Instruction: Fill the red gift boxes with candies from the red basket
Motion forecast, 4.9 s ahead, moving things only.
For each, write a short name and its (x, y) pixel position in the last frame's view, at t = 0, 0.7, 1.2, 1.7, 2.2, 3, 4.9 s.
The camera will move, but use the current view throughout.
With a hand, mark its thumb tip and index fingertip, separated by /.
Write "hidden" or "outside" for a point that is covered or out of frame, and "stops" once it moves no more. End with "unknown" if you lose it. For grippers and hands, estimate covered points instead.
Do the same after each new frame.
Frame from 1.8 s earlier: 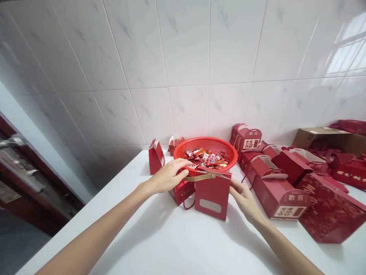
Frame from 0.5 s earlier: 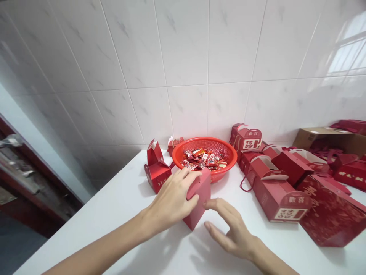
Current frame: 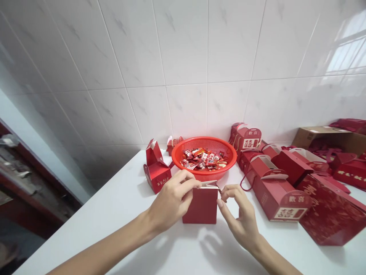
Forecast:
red gift box with window and gold strap: (201, 205) (214, 221) (209, 219) (203, 222) (206, 228) (207, 212) (209, 212)
left hand: (190, 187)/(203, 190) (224, 212)/(228, 209) (212, 195)/(222, 197) (211, 191)/(210, 185) (200, 190)/(202, 195) (204, 183)/(210, 183) unknown
right hand: (221, 199)/(222, 202) (222, 205)/(217, 203) (225, 199)/(232, 205) (221, 194)/(217, 189) (218, 191)/(214, 193) (214, 184)/(212, 189) (223, 192)/(219, 195)

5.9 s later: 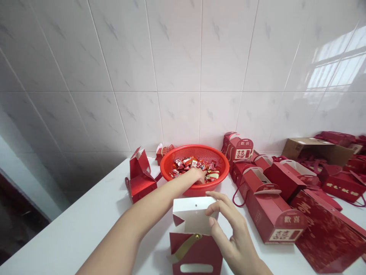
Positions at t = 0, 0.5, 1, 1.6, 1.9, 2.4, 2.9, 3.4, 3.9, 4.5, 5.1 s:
red plastic basket: (195, 167) (195, 167) (195, 167) (195, 167) (195, 167) (195, 167) (195, 167) (195, 167) (195, 167) (192, 168) (183, 167)

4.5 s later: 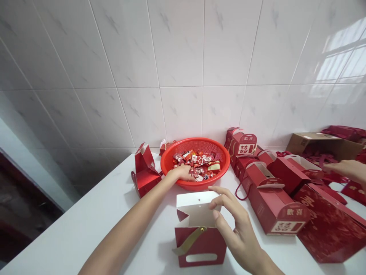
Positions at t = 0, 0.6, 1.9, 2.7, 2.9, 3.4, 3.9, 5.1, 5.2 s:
red plastic basket: (196, 162) (186, 161) (194, 161) stops
handful of red and white wrapped candies: hidden hidden hidden (199, 150) (195, 153) (194, 157) (195, 158) (194, 168) (194, 168)
left hand: (196, 181)/(191, 172) (203, 182)/(201, 170) (193, 154)/(193, 153) (205, 157)/(197, 158) (200, 149)/(196, 156) (199, 154)/(195, 157) (201, 154)/(195, 158) (194, 178)/(203, 168) (194, 178)/(202, 168)

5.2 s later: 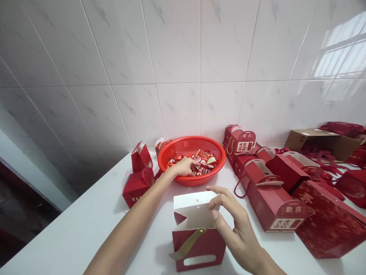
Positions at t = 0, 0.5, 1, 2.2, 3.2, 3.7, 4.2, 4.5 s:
red gift box with window and gold strap: (198, 237) (198, 237) (198, 237) (214, 207) (211, 211) stops
handful of red and white wrapped candies: (193, 167) (192, 158) (192, 151) (189, 153) (215, 183) (208, 225) stops
small wrapped candy: hidden hidden hidden hidden hidden hidden (193, 161) (195, 152)
left hand: (193, 177)/(201, 166) (196, 163)/(200, 159) (194, 153)/(193, 149) (194, 155)/(191, 149) (207, 177)/(196, 188) (189, 153)/(189, 159) (193, 171)/(191, 168) (200, 153)/(195, 157)
right hand: (216, 210)/(212, 215) (216, 210)/(211, 215) (214, 210)/(209, 218) (225, 189)/(220, 184) (222, 195)/(215, 189) (224, 198)/(214, 188) stops

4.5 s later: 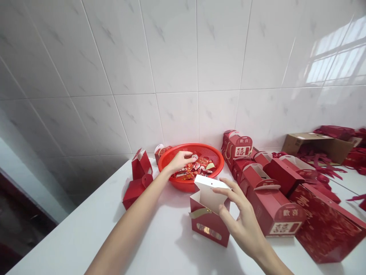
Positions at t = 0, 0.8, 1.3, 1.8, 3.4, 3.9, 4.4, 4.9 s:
red gift box with window and gold strap: (210, 214) (211, 214) (211, 206) (210, 205) hidden hidden (351, 236) (351, 236)
small red gift box with cord handles: (137, 192) (137, 192) (137, 192) (137, 192) (137, 192) (131, 198) (179, 217) (200, 205)
handful of red and white wrapped candies: (207, 230) (205, 229) (208, 222) (207, 220) hidden hidden hidden hidden
left hand: (198, 159)/(194, 163) (201, 203)/(210, 172) (201, 189)/(208, 173) (202, 188)/(208, 174) (142, 163)/(143, 160) (134, 185)/(140, 181) (176, 195)/(184, 193) (183, 197)/(189, 209)
right hand: (223, 203)/(212, 192) (222, 195)/(215, 193) (221, 188)/(224, 173) (220, 188)/(220, 188) unknown

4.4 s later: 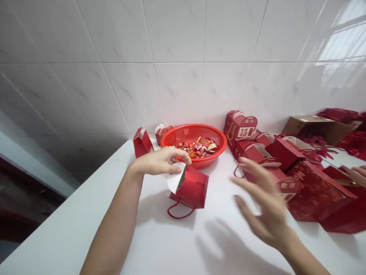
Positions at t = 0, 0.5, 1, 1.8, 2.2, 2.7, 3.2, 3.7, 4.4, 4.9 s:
small red gift box with cord handles: (192, 188) (207, 180) (208, 189) (204, 192) (204, 190) (202, 188) (199, 187) stops
left hand: (183, 171)/(190, 169) (188, 173)/(195, 183) (200, 182)/(200, 180) (200, 196)/(191, 185) (202, 204)/(182, 196) (197, 170)/(181, 175) (197, 162)/(198, 160) (194, 164)/(200, 160) (200, 164)/(205, 157) (208, 159)/(207, 159)
right hand: (237, 195)/(229, 180) (222, 177)/(225, 186) (217, 181)/(214, 180) (213, 204)/(208, 182) (215, 195)/(211, 182) (209, 195)/(209, 176) (205, 204)/(207, 178) (204, 200)/(207, 179) stops

